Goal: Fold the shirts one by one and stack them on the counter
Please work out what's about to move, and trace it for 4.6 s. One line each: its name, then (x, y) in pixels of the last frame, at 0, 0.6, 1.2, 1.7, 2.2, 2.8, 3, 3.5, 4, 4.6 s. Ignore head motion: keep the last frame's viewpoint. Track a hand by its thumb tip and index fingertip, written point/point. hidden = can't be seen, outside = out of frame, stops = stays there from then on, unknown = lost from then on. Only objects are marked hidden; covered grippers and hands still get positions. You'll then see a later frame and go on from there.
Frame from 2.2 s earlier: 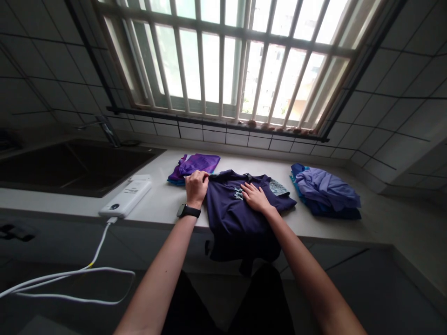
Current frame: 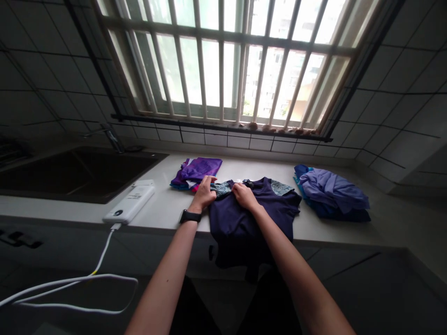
left hand: (213, 192)/(219, 181) (196, 178)/(196, 179) (212, 192)/(215, 182) (197, 176)/(194, 179) (209, 179)/(205, 177) (207, 186)/(211, 185) (207, 184)/(213, 183) (240, 195)/(239, 188) stops
right hand: (227, 191)/(226, 190) (239, 188)/(238, 184) (237, 189)/(238, 191) (239, 189)/(236, 189) (241, 185)/(234, 188) (256, 186)/(253, 181) (252, 187)/(248, 182) (272, 180)/(267, 176) (286, 194)/(285, 195) (268, 189)/(261, 190)

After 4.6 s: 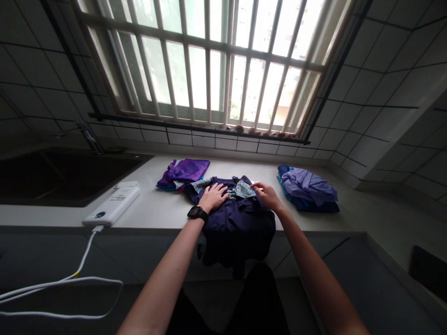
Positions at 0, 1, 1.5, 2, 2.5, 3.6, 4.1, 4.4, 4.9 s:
right hand: (253, 188)/(247, 189) (250, 192)/(246, 185) (250, 192)/(246, 185) (250, 192)/(246, 185) (250, 192)/(246, 185) (249, 190)/(245, 185) (247, 190)/(245, 183) (245, 183)/(245, 179) (250, 180)/(246, 170)

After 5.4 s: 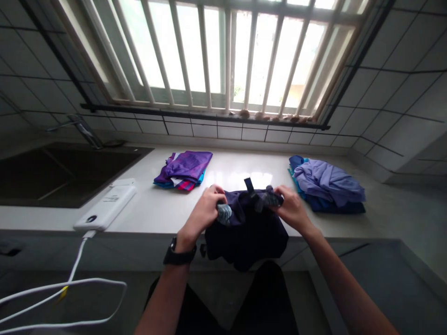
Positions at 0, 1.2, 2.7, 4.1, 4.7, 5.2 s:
navy T-shirt with patterned shoulders: (247, 225) (244, 203) (245, 211) (246, 193) (243, 212) (200, 145)
left hand: (219, 205)/(226, 204) (214, 200)/(224, 201) (244, 235)/(240, 214) (238, 201)/(238, 191) (243, 233)/(231, 217) (181, 163)/(185, 154)
right hand: (268, 202)/(266, 198) (279, 211)/(267, 208) (254, 198)/(242, 193) (254, 200)/(252, 191) (257, 201)/(266, 187) (213, 123)/(215, 100)

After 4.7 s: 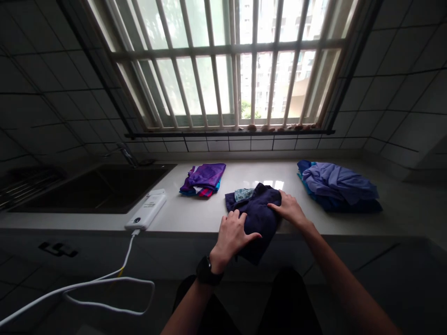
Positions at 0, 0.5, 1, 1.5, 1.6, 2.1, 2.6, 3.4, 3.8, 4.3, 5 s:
navy T-shirt with patterned shoulders: (257, 214) (218, 157) (208, 172) (210, 176) stops
lavender printed T-shirt: (338, 182) (338, 182) (338, 182) (338, 182) (338, 182) (324, 179) (262, 170) (257, 187) (258, 190) (265, 187) (264, 200)
left hand: (258, 232)/(247, 218) (204, 172)/(207, 165) (206, 186)/(206, 181) (216, 184)/(215, 177) (217, 184)/(216, 180) (246, 189)/(246, 184) (250, 200)/(247, 194) (250, 196)/(253, 197) (245, 194)/(250, 193) (254, 199)/(256, 198) (256, 189)/(259, 180)
right hand: (269, 204)/(276, 190) (227, 138)/(228, 121) (206, 182)/(208, 179) (300, 178)/(302, 169) (321, 178)/(329, 167) (326, 170)/(328, 168) (282, 136)/(278, 137) (268, 170)/(261, 170) (260, 187)/(260, 185) (285, 170)/(274, 173) (260, 193)/(259, 190)

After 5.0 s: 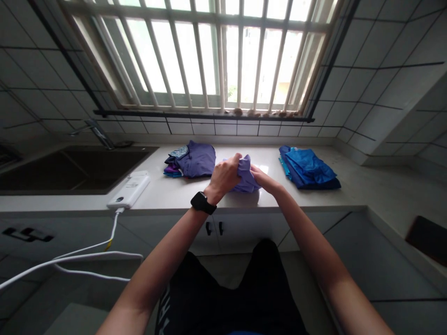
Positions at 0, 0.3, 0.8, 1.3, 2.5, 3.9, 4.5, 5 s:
lavender printed T-shirt: (244, 177) (243, 174) (226, 198) (218, 210) (232, 194) (237, 196) (242, 210) (227, 210)
left hand: (238, 168)/(241, 160) (220, 150)/(219, 146) (213, 157)/(222, 148) (194, 154)/(196, 141) (209, 186)/(203, 172) (220, 191)/(219, 184) (243, 202)/(247, 184) (212, 183)/(209, 185)
right hand: (241, 171)/(242, 169) (258, 143)/(257, 152) (226, 192)/(222, 180) (244, 199)/(242, 193) (251, 182)/(255, 176) (283, 190)/(288, 191) (251, 188)/(258, 192) (256, 207)/(267, 207)

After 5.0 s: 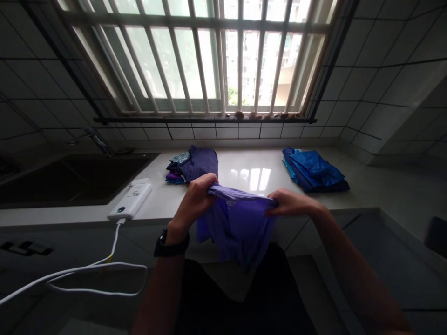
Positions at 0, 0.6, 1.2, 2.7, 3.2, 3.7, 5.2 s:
lavender printed T-shirt: (237, 221) (243, 211) (243, 208) (257, 242) (225, 224) (237, 199) (238, 202)
left hand: (218, 191)/(215, 193) (201, 200)/(208, 187) (206, 178)/(202, 177) (258, 210)/(258, 206) (220, 170)/(217, 178) (196, 162)/(182, 169) (220, 183)/(220, 179)
right hand: (264, 215)/(276, 214) (292, 176)/(282, 175) (292, 166)/(288, 163) (248, 188)/(240, 189) (248, 223)/(249, 226) (287, 146)/(288, 152) (250, 176)/(251, 170)

